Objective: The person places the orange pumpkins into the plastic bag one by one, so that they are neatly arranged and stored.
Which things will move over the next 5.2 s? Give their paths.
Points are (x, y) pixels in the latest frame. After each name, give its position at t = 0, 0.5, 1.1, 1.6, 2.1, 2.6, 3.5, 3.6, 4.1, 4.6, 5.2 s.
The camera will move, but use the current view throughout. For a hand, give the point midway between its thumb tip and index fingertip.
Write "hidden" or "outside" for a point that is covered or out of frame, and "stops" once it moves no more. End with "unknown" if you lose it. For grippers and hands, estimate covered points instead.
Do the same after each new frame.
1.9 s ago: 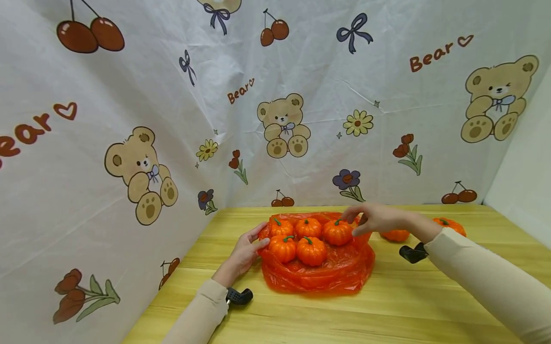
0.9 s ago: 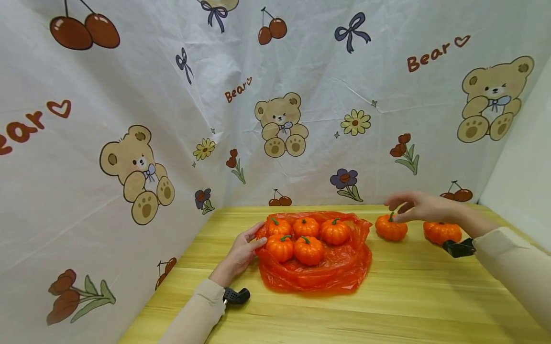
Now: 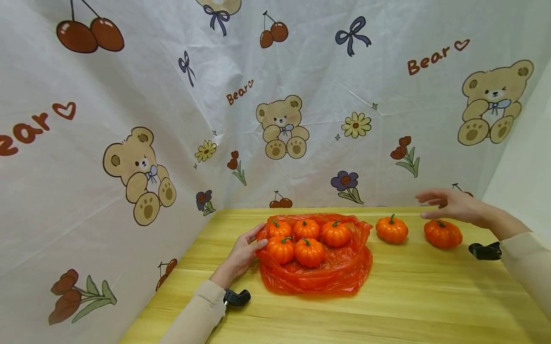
small orange pumpkin: (443, 234) (443, 234) (443, 234) (443, 234) (443, 234) (442, 230) (425, 222) (422, 222) (403, 220) (383, 219) (359, 218)
right hand: (424, 207) (431, 212) (433, 223) (436, 228) (437, 230) (436, 226) (421, 221) (418, 220) (400, 220) (383, 220) (361, 220)

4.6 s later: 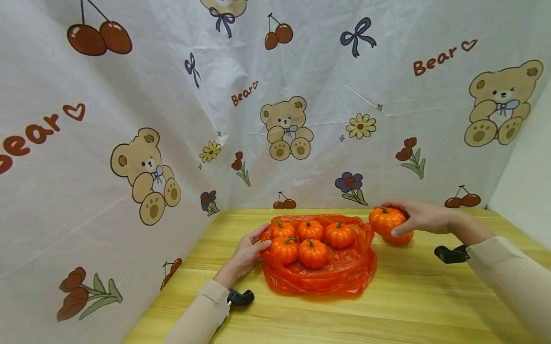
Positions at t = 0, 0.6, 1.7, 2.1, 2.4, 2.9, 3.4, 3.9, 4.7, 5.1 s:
small orange pumpkin: (387, 221) (363, 220) (343, 236) (341, 242) (341, 246) (342, 251) stops
right hand: (387, 221) (365, 222) (344, 235) (342, 243) (343, 246) (347, 249) (349, 242) (358, 230) (386, 209) (391, 208)

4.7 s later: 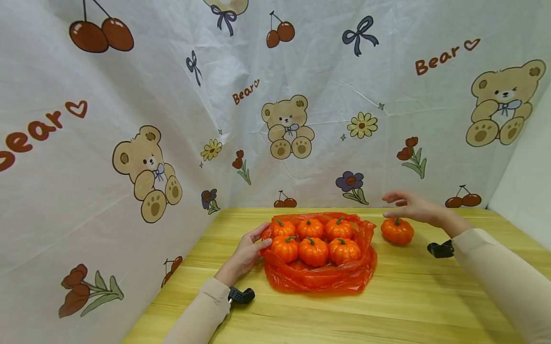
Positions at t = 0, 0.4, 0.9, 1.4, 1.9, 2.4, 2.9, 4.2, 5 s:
small orange pumpkin: (397, 231) (397, 231) (397, 231) (397, 230) (396, 230) (398, 227) (399, 220) (354, 222) (321, 242)
right hand: (387, 208) (392, 208) (393, 218) (392, 225) (392, 228) (396, 224) (395, 219) (353, 224) (323, 244)

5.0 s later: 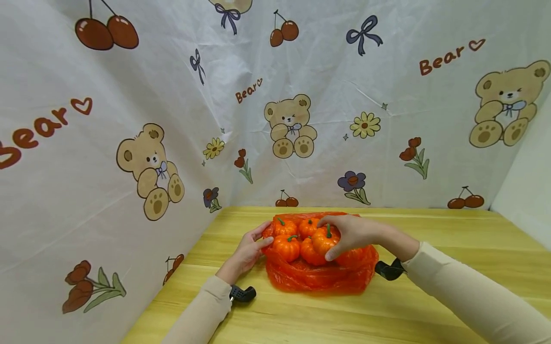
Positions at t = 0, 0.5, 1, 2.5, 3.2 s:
small orange pumpkin: (326, 241) (319, 251) (322, 260) (323, 261) hidden
right hand: (325, 244) (320, 257) (320, 265) (323, 265) unknown

